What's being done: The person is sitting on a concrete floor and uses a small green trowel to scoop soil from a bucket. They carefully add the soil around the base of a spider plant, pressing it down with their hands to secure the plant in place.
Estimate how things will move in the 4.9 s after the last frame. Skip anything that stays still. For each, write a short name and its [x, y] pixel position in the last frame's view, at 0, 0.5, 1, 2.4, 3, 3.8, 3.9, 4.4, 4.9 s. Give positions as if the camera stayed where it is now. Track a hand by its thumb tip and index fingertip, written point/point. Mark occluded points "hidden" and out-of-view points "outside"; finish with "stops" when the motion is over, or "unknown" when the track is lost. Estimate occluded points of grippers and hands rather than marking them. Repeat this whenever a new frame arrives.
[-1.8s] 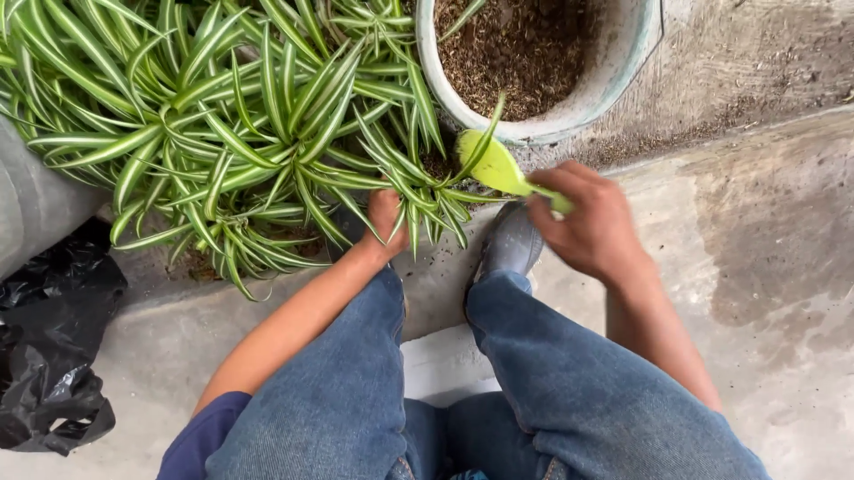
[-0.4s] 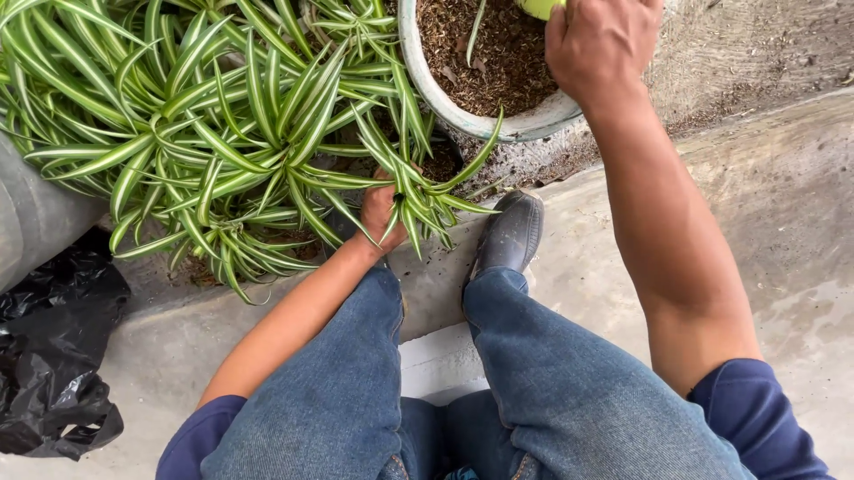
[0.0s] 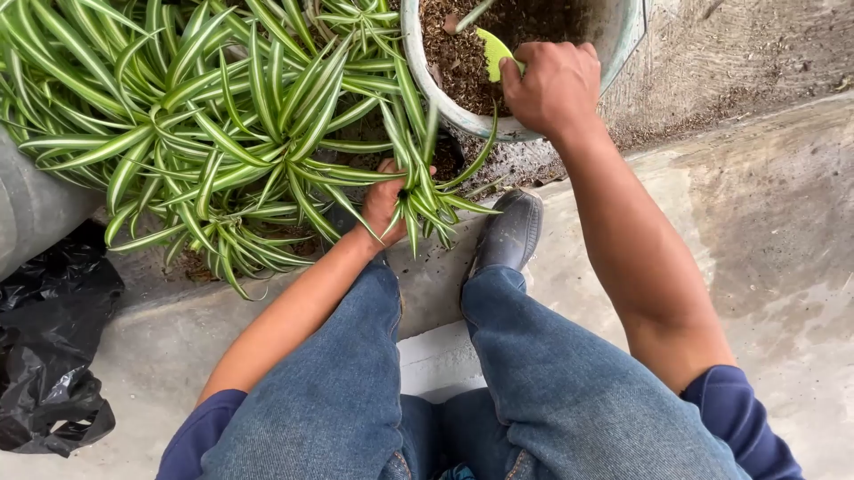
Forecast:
small green plastic trowel: [499, 59] [507, 67] [544, 156] [452, 203] [457, 198] [435, 206] [434, 204] [533, 201] hidden
small spider plant in black pot: [423, 191] [429, 192] [413, 172] [420, 176] stops
left hand: [433, 195]/[433, 171] [415, 178]/[425, 168] [413, 173]/[420, 169] [421, 173]/[416, 182] [420, 176]/[413, 179] [378, 192]/[393, 138] [370, 195]/[384, 135] [375, 259]/[395, 251] [451, 219]/[491, 188]
right hand: [503, 56]/[515, 79] [519, 67]/[523, 91] [560, 163]/[562, 177] [468, 209]/[483, 222] [476, 198]/[475, 202] [455, 204]/[460, 209] [456, 207]/[460, 212] [562, 205]/[553, 198] [614, 19]/[593, 13]

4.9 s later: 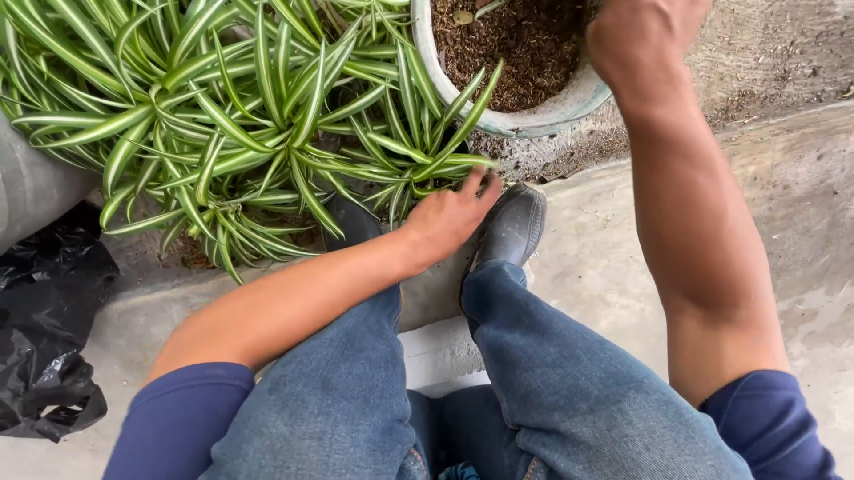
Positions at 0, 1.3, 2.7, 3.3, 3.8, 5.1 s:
small green plastic trowel: hidden [552, 88] [480, 167] [478, 160] [473, 168] [532, 51]
left hand: [456, 211]/[497, 181] [427, 205]/[451, 177] [437, 209]/[447, 204] [430, 240]/[456, 238] [382, 212]/[361, 170] [437, 229]/[467, 195]
right hand: [633, 11]/[611, 4] [567, 109]/[582, 153] [503, 201]/[504, 184] [502, 191]/[504, 180] [506, 194]/[503, 180] [545, 49]/[569, 73]

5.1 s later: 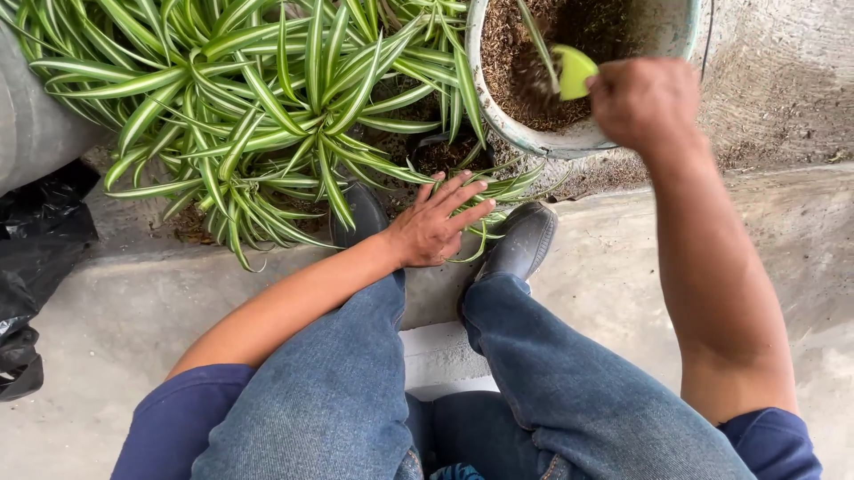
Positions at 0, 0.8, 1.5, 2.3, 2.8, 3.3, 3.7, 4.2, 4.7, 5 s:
small green plastic trowel: [575, 75] [559, 75] [550, 140] [484, 153] [467, 157] [482, 175] [465, 167] [460, 166] [458, 175] [452, 169]
left hand: [454, 233]/[492, 204] [449, 248]/[473, 220] [406, 225]/[427, 199] [423, 205]/[420, 154] [421, 212]/[435, 176] [412, 208]/[421, 179] [414, 209]/[423, 181] [410, 212]/[420, 186] [418, 207]/[426, 190] [417, 208]/[426, 196]
right hand: [588, 74]/[607, 101] [560, 76]/[566, 82] [567, 148]/[564, 152] [497, 165]/[508, 158] [518, 182]/[501, 169] [525, 200]/[516, 205] [505, 189]/[505, 197] [501, 185]/[488, 190] [476, 204]/[478, 197] [466, 198]/[469, 196]

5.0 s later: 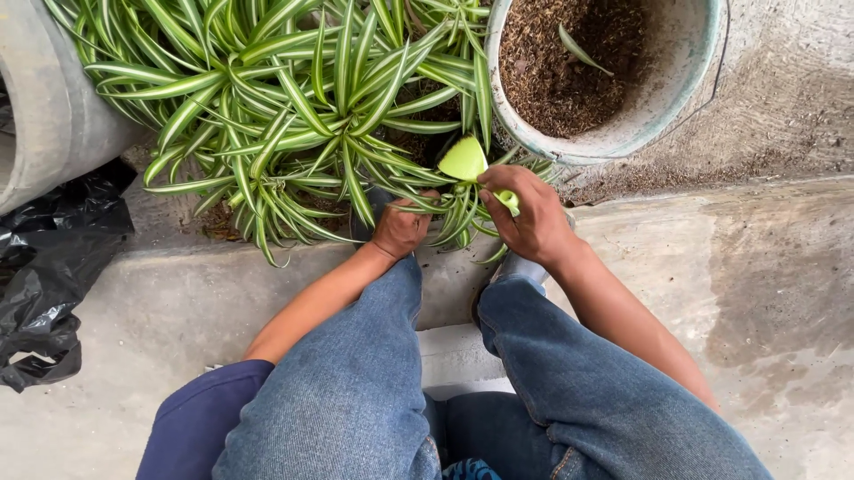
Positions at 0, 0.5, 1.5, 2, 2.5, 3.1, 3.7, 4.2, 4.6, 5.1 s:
small green plastic trowel: [471, 167] [474, 179] [489, 163] [485, 163] [485, 163] [470, 165] [641, 77] [589, 77] stops
small spider plant in black pot: [462, 192] [463, 198] [470, 195] [471, 193] [472, 193] [470, 197] [490, 190] [476, 187] stops
left hand: [436, 208]/[444, 196] [434, 206]/[441, 192] [442, 196]/[439, 163] [437, 184]/[432, 166] [441, 199]/[439, 200] [448, 222]/[456, 210] [445, 213]/[487, 165] [441, 154]/[437, 144] [442, 206]/[436, 210] [463, 205]/[472, 156]
right hand: [484, 195]/[487, 193] [484, 205]/[488, 203] [508, 179]/[510, 180] [503, 181]/[506, 180] [498, 182]/[501, 178] [483, 183]/[485, 179] [658, 123]/[685, 99] [499, 217]/[497, 215] [513, 194]/[512, 187] [487, 217]/[490, 190]

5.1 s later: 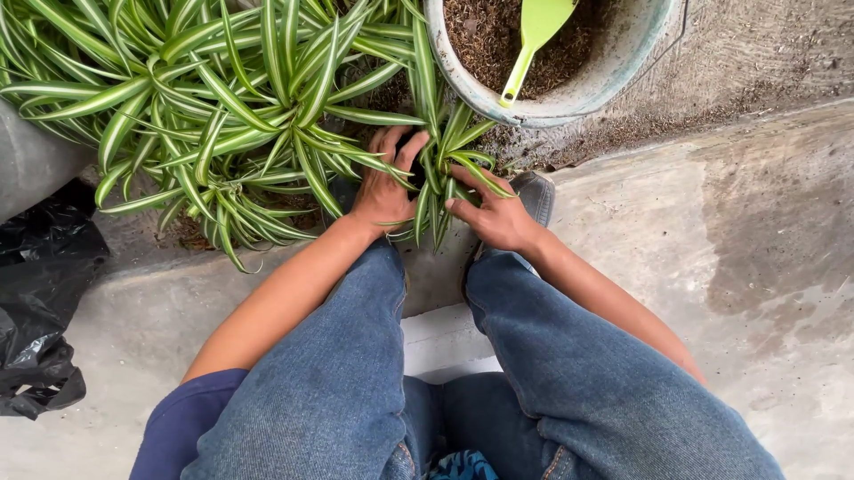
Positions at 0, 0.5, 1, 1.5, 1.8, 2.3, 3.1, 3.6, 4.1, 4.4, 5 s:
small green plastic trowel: [536, 31] [536, 31] [536, 31] [536, 31] [536, 31] [578, 3] outside [561, 10] [529, 177] [490, 198] [484, 187]
left hand: [429, 186]/[427, 134] [420, 186]/[463, 159] [436, 185]/[442, 157] [433, 178]/[441, 162] [449, 175]/[440, 148] [445, 177]/[444, 148] stops
right hand: [450, 198]/[451, 167] [455, 209]/[445, 180] [494, 201]/[486, 181] [451, 215]/[444, 196] [528, 77]/[532, 44] [583, 48]/outside outside [571, 11]/[588, 37] [554, 179]/[540, 165] [504, 199]/[510, 209] [504, 196]/[508, 197]

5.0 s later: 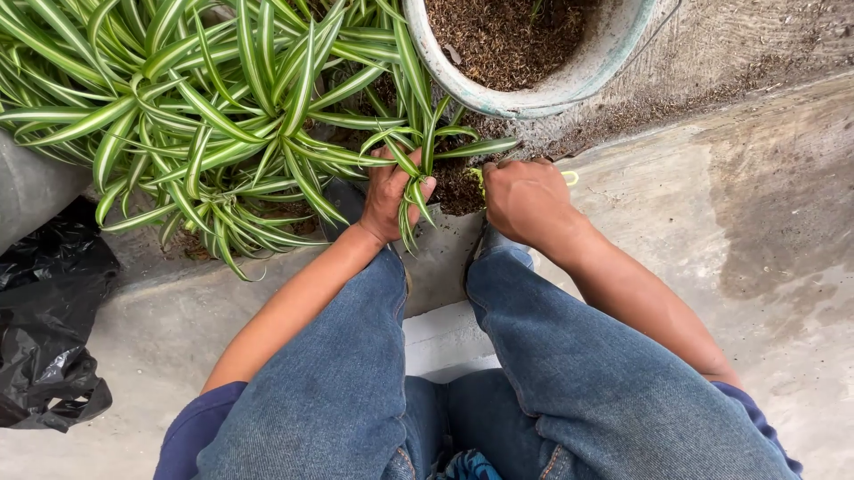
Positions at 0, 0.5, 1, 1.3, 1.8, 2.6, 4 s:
small green plastic trowel: [478, 185] [480, 193] [512, 183] [575, 56] [485, 159] [469, 189] [461, 148]
left hand: [431, 181]/[429, 152] [432, 183]/[428, 154] [432, 182]/[428, 153] [429, 182]/[425, 149] [431, 184]/[430, 153] [435, 194]/[432, 161] [431, 205]/[426, 162]
right hand: [498, 193]/[502, 194] [502, 196]/[501, 186] [543, 173]/[535, 168] [597, 98]/[622, 33] [498, 180]/[495, 145] [487, 210]/[491, 189] [483, 166]/[476, 144]

